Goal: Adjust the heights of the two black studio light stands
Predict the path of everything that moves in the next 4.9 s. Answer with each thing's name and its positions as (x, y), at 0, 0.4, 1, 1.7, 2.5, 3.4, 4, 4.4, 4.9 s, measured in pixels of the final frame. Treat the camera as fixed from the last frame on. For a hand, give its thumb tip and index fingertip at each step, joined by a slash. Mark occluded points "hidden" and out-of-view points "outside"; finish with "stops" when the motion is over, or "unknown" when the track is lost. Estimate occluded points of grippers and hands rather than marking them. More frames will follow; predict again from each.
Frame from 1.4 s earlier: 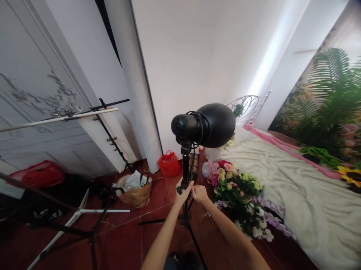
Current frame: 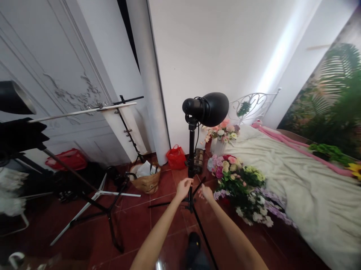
left hand: (192, 181)/(193, 180) outside unknown

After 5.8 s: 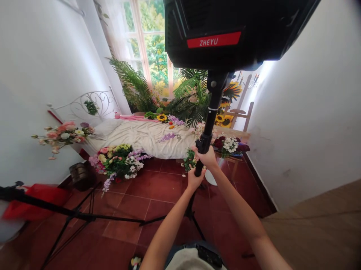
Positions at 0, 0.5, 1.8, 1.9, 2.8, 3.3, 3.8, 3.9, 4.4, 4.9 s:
black light stand with ZHEYU LED light: (205, 140) (208, 130) (205, 131) stops
right hand: (191, 149)/(197, 154) (193, 138)/(197, 142) (205, 184)/(204, 194) (203, 186)/(203, 195) (208, 187)/(205, 194) (206, 188)/(205, 195) (206, 186)/(202, 195) (207, 185)/(201, 195) (207, 189)/(207, 191) (206, 192)/(208, 190)

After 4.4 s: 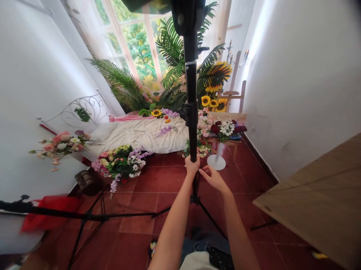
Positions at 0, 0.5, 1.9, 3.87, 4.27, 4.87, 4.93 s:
black light stand with dome reflector lamp: (34, 210) (34, 210) (34, 210) (34, 210) (20, 203) (21, 199) (22, 198)
left hand: (200, 155)/(199, 159) (200, 155)/(199, 160) (200, 154)/(199, 159) outside outside outside outside
right hand: (201, 171)/(202, 173) (200, 174)/(203, 172) (200, 169)/(203, 177) outside/(9, 236) outside outside outside

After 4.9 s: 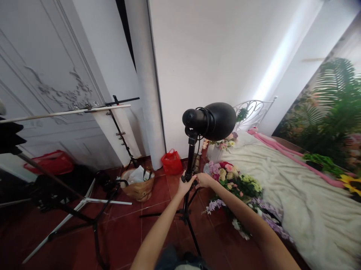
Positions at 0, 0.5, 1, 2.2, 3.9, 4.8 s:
black light stand with dome reflector lamp: (190, 161) (191, 163) (193, 161) (194, 163) (195, 161) (199, 144)
right hand: (197, 188)/(197, 182) (196, 184)/(192, 180) (193, 184)/(191, 182) (194, 188)/(192, 179) (181, 173)/(183, 172) (180, 150)/(184, 149)

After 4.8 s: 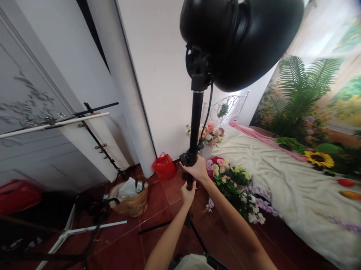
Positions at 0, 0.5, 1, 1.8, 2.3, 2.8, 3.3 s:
black light stand with dome reflector lamp: (193, 146) (194, 150) (195, 151) stops
right hand: (183, 163)/(187, 160) (196, 181)/(195, 174) (197, 185)/(197, 185) (201, 187)/(195, 190) (201, 193)/(198, 188) (197, 185)/(198, 193) (195, 184)/(198, 190)

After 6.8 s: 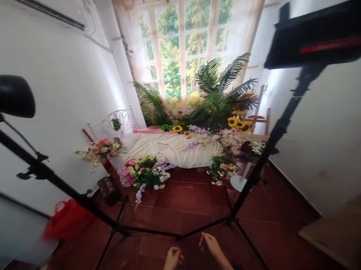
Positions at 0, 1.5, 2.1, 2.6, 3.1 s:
black light stand with ZHEYU LED light: (276, 133) (287, 124) (279, 141) (279, 146) (279, 151)
left hand: (184, 248)/(181, 251) (319, 119)/(308, 124) (297, 142)/(289, 145) (293, 149)/(287, 152) (287, 157)/(281, 159)
right hand: (200, 230)/(203, 242) (291, 171)/(294, 180) (287, 176)/(295, 179) (287, 174)/(294, 178) (289, 171)/(296, 175)

